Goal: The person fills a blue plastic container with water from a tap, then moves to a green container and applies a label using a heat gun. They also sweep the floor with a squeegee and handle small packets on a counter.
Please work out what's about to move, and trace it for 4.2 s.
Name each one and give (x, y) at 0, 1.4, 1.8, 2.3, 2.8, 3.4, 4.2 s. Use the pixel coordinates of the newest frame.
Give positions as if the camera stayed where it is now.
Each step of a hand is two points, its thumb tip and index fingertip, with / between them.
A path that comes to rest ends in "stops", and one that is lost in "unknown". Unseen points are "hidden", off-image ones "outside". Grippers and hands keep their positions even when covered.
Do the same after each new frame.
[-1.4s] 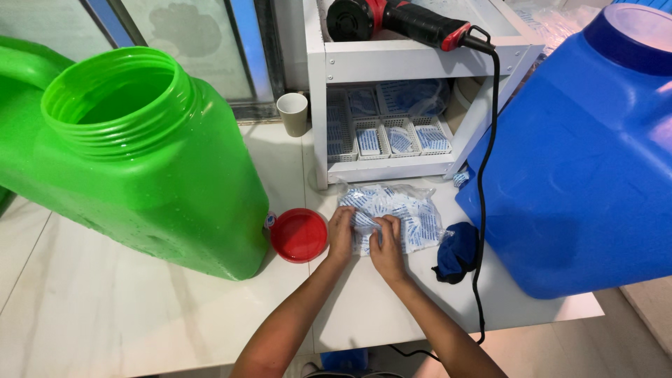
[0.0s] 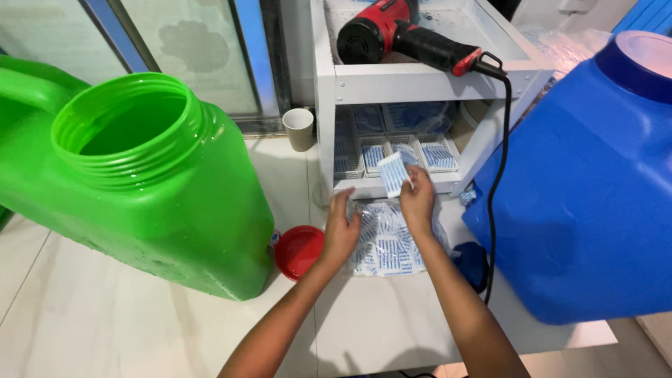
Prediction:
bunch of white packets with blue print: hidden (390, 238) (410, 216) (378, 219) (366, 226) (372, 220) (375, 218)
left hand: (359, 214)/(352, 193) (379, 272)/(372, 243) (378, 271)/(369, 239) (368, 232)/(362, 215) (362, 227)/(362, 214) (362, 221)/(364, 211) (370, 225)/(370, 211)
right hand: (403, 179)/(403, 164) (392, 252)/(389, 238) (413, 211)/(414, 196) (382, 219)/(389, 205) (386, 218)/(382, 211) (402, 218)/(404, 213) (398, 212)/(396, 193)

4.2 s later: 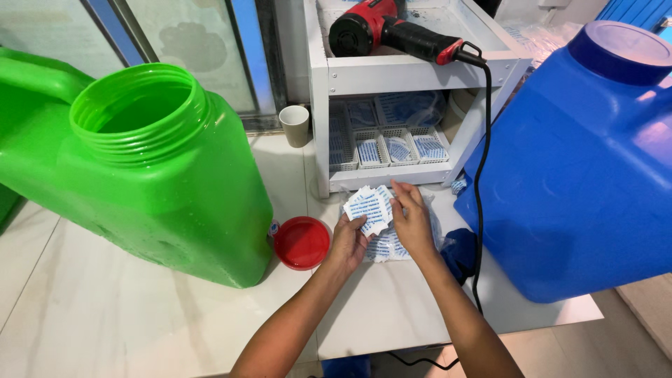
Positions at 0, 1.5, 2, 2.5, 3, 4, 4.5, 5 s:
bunch of white packets with blue print: (370, 209) (378, 214) (371, 228) (371, 233) (372, 233) (373, 149) (369, 154) (368, 153)
left hand: (365, 216)/(365, 203) (369, 212)/(362, 204) (363, 212)/(364, 209) (367, 226)/(370, 219) (361, 242)/(371, 216) (349, 229)/(347, 203) (338, 235)/(336, 214) (376, 266)/(374, 242)
right hand: (391, 202)/(389, 184) (389, 222)/(397, 202) (381, 232)/(379, 211) (379, 235)/(373, 217) (379, 234)/(376, 214) (382, 142)/(383, 131) (376, 153)/(378, 153) (397, 241)/(400, 223)

